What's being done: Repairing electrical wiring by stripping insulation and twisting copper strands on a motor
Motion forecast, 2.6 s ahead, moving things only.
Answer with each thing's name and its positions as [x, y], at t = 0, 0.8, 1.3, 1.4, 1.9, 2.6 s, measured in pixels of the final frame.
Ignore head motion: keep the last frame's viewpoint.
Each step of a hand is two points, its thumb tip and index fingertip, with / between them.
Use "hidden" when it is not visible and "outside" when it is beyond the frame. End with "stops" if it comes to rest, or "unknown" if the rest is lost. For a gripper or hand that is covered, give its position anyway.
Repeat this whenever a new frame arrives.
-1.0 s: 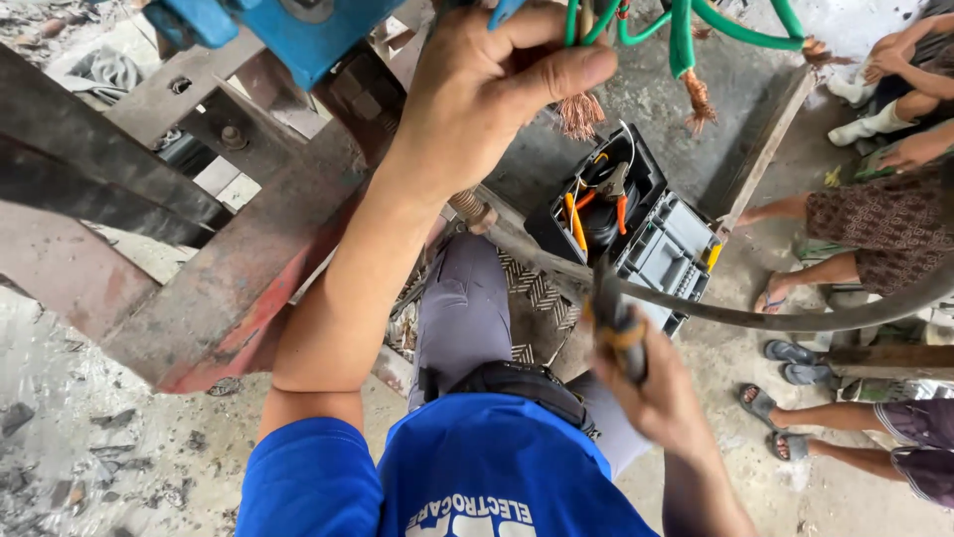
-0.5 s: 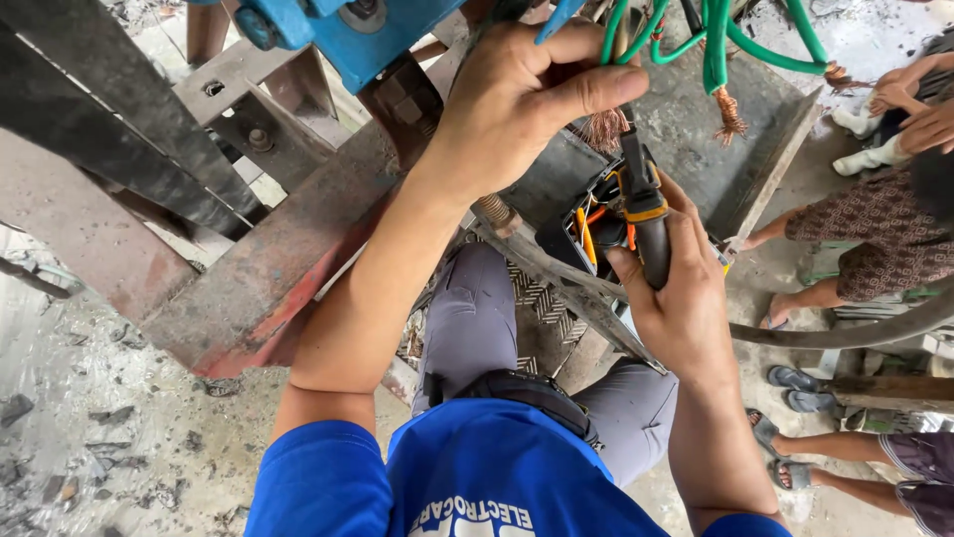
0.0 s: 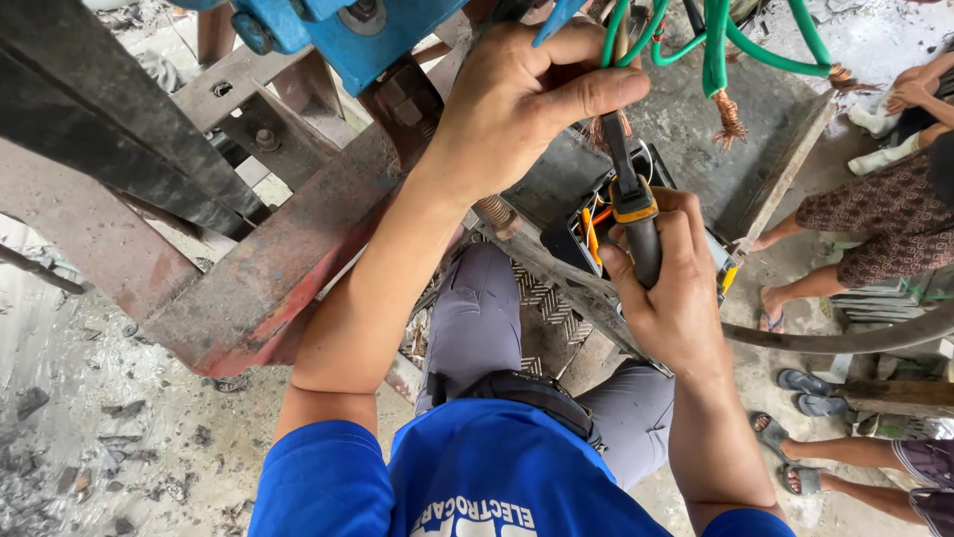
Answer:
black and yellow pliers: [632, 200] [662, 212] [641, 189] [636, 188] [590, 207] hidden
bunch of wires with stripped copper ends: [613, 75] [616, 77] [619, 86] [621, 85] [616, 78] [623, 93]
left hand: [639, 83]/[637, 95] [652, 76]/[647, 68] [646, 84]/[647, 92] [647, 84]/[642, 94] [638, 82]/[628, 107] [648, 98]/[644, 92]
right hand: [607, 245]/[623, 232] [634, 243]/[670, 211] [614, 210]/[651, 183] [608, 208]/[647, 178] [548, 240]/[567, 211] [651, 337]/[655, 311]

